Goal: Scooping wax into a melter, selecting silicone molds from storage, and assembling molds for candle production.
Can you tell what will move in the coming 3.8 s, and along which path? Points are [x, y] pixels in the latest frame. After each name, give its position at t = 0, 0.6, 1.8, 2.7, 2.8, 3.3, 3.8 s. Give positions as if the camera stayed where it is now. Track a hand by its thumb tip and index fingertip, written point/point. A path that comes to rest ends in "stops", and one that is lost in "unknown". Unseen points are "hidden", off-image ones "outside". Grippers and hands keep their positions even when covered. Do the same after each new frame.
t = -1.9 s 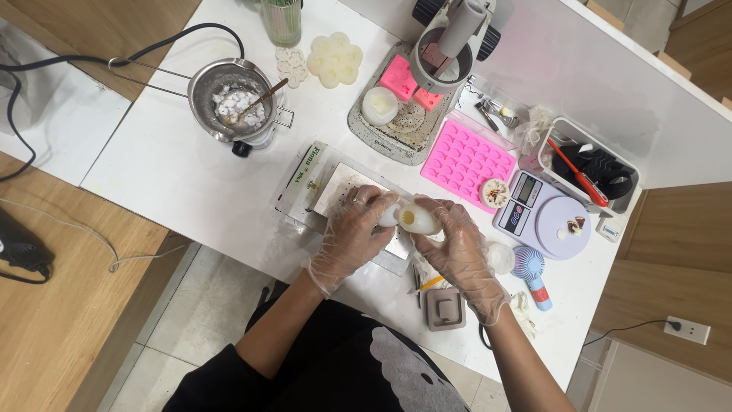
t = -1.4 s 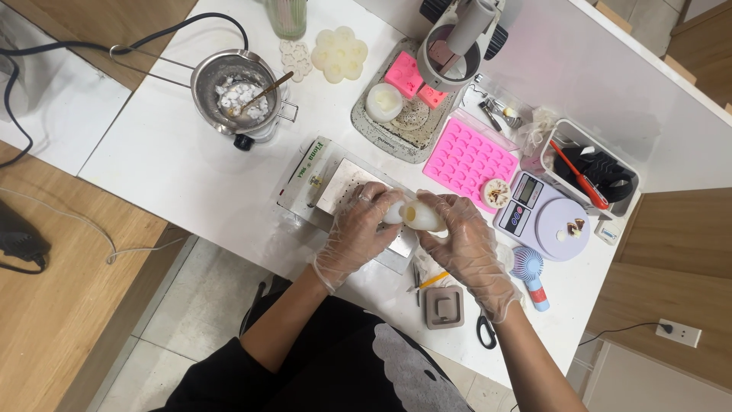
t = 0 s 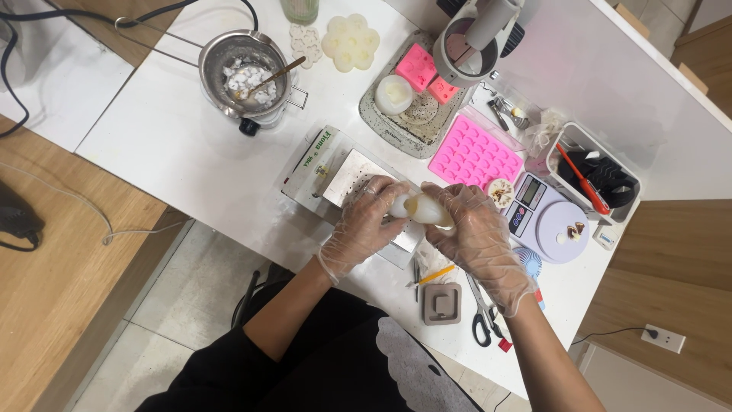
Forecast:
large translucent egg-shaped silicone mold: [429, 209] [429, 211] [428, 203] [420, 198] stops
left hand: [403, 218]/[409, 187] [404, 220]/[408, 187] [397, 220]/[399, 188] [396, 218]/[396, 182] [399, 216]/[398, 178] stops
right hand: [427, 231]/[429, 191] [427, 232]/[427, 191] [430, 227]/[421, 182] [432, 229]/[417, 184] [432, 229]/[412, 184] [431, 225]/[415, 182] [421, 221]/[405, 179]

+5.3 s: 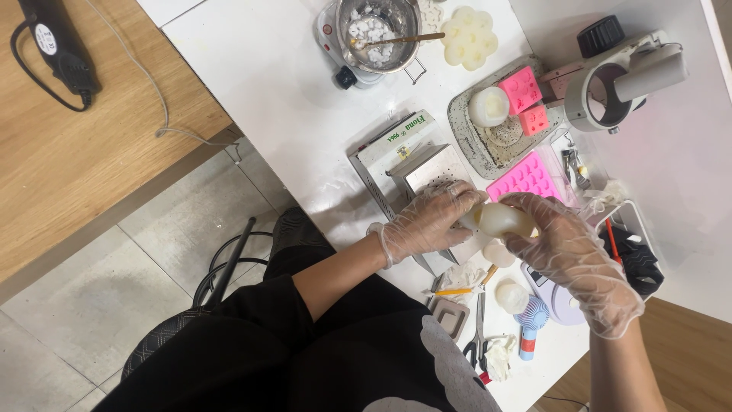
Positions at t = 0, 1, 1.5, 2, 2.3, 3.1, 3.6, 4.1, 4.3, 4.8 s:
right hand: [514, 248]/[507, 206] [513, 240]/[509, 202] [509, 241]/[508, 201] [521, 238]/[516, 202] [515, 237]/[511, 201] [514, 237]/[514, 201] [516, 230]/[516, 203] [515, 237]/[518, 202] [514, 240]/[516, 202] [513, 248]/[518, 210]

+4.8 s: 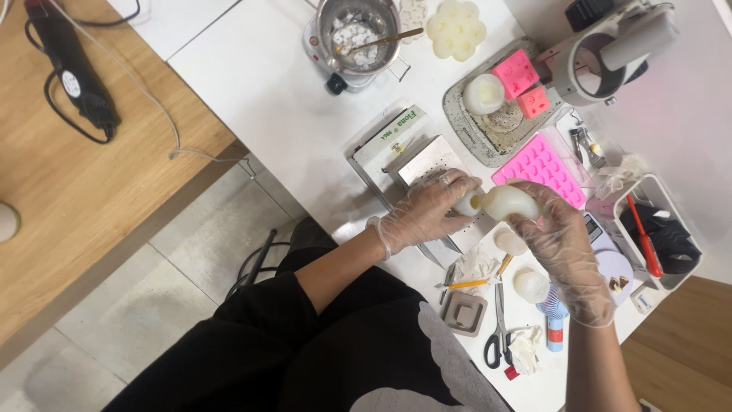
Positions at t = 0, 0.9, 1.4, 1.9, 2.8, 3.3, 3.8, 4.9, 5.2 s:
small translucent egg-shaped silicone mold: [468, 203] [459, 205] [462, 206] [465, 209] [466, 210] [515, 206] [510, 191] [467, 196] [468, 195]
large translucent egg-shaped silicone mold: [509, 203] [526, 229] [582, 263] [604, 284] [604, 296] [606, 298] [600, 298] [519, 226] [512, 208]
left hand: [466, 220]/[478, 183] [459, 224]/[475, 186] [457, 225]/[477, 187] [458, 227]/[478, 190] [463, 228]/[475, 194] [512, 226]/[530, 188] [509, 207]/[524, 171] [463, 214]/[480, 180] [460, 216]/[481, 175]
right hand: [508, 228]/[510, 189] [510, 251]/[539, 213] [555, 287]/[604, 238] [579, 314]/[625, 258] [578, 315]/[612, 270] [581, 319]/[617, 276] [578, 318]/[610, 277] [512, 250]/[533, 211] [514, 226]/[520, 199]

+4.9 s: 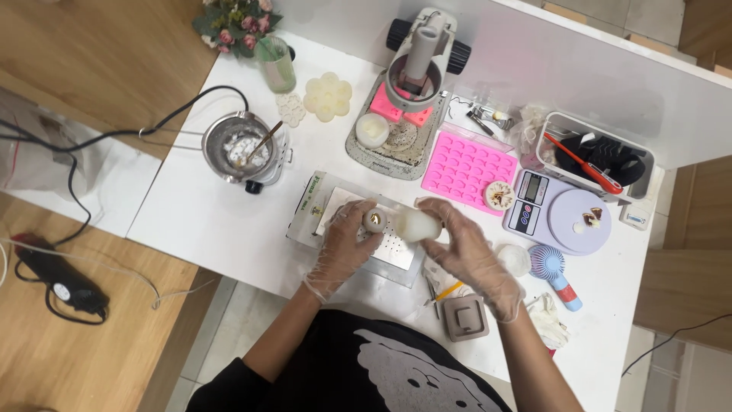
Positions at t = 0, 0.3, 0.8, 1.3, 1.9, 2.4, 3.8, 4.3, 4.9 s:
small translucent egg-shaped silicone mold: [374, 221] [375, 220] [375, 223] [385, 210] [427, 175] [544, 115] outside outside outside
large translucent egg-shaped silicone mold: [416, 224] [401, 214] [392, 211] [405, 197] [464, 149] [654, 18] hidden hidden hidden
left hand: [381, 236]/[375, 204] [381, 239]/[373, 199] [383, 236]/[373, 205] [390, 225]/[383, 190] [433, 196]/[428, 145] [557, 159]/[566, 68] outside outside outside
right hand: [424, 245]/[418, 206] [413, 226]/[402, 204] [408, 219]/[389, 203] [428, 200]/[398, 187] [497, 156]/[456, 131] outside unknown

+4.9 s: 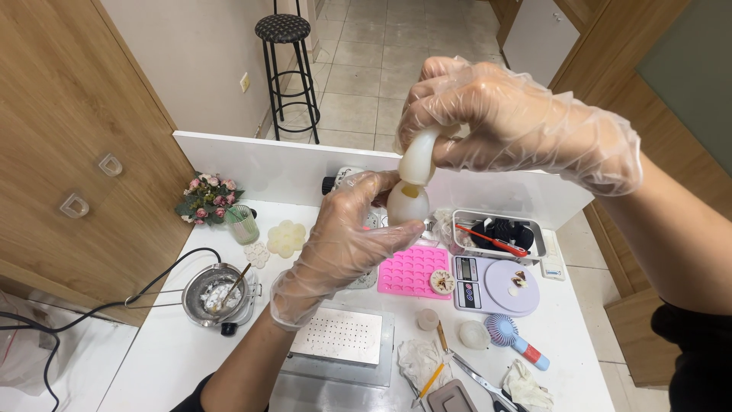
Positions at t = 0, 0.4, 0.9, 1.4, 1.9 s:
large translucent egg-shaped silicone mold: [420, 153] [417, 155] [434, 147] stops
left hand: [419, 229]/[410, 178] [424, 229]/[414, 182] [426, 230]/[420, 182] stops
right hand: [427, 169]/[413, 156] [411, 176]/[414, 162] [435, 166]/[426, 151] [462, 155]/[426, 145] [464, 159]/[428, 138]

